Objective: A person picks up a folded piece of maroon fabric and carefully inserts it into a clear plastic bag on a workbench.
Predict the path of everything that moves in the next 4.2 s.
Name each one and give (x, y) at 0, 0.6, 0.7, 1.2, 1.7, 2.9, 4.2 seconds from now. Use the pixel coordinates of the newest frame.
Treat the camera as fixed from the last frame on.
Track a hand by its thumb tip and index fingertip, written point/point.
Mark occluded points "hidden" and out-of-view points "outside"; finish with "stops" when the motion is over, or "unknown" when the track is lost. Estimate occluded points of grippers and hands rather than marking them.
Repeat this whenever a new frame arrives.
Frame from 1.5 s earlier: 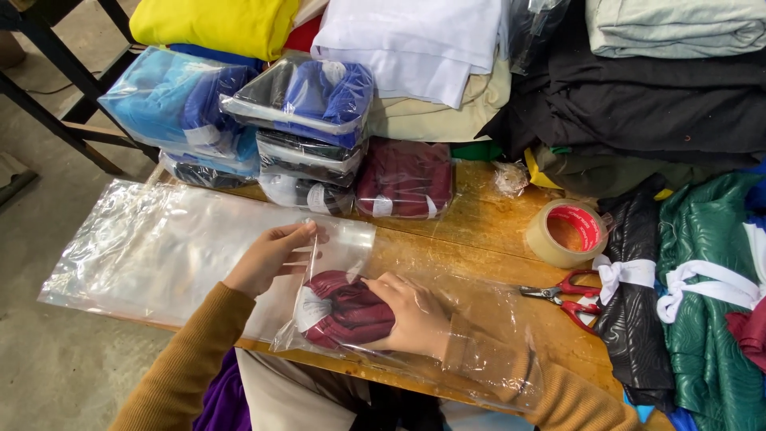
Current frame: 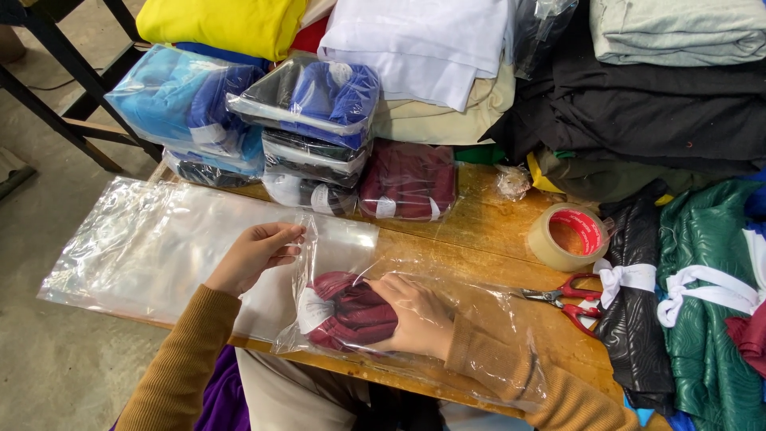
left hand: (297, 230)/(307, 233) (304, 233)/(309, 240) (303, 232)/(308, 240) (304, 231)/(308, 240) (299, 232)/(304, 238) (296, 259)/(302, 264) (296, 290)/(297, 298)

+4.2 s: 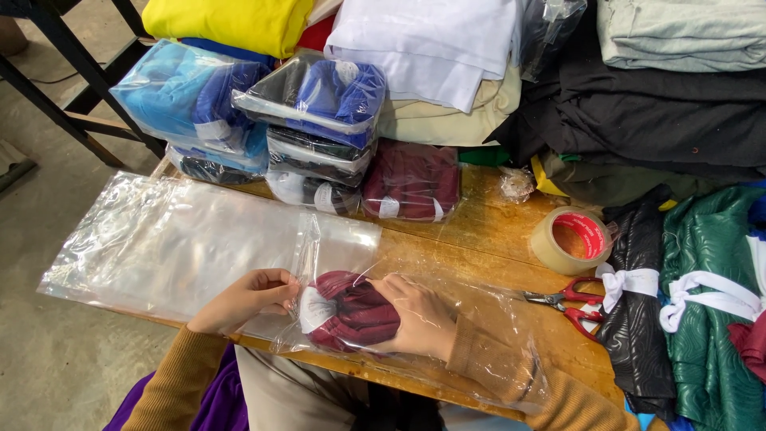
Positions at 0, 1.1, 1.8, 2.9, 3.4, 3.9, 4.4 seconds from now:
folded maroon fabric bundle with white band: (351, 311) (364, 310) (369, 317) (389, 316) stops
clear plastic bag: (407, 321) (419, 325) stops
long maroon fabric bundle with white tie: (750, 345) (750, 345) (750, 345) outside (722, 193) outside (726, 235)
left hand: (298, 288)/(298, 296) (369, 371)/(381, 283) (376, 356)/(374, 265) (364, 364)/(372, 269) stops
right hand: (358, 351)/(364, 284) (361, 351)/(367, 289) (377, 357)/(372, 281) outside (704, 254)/outside outside/(718, 201) (703, 265)/outside

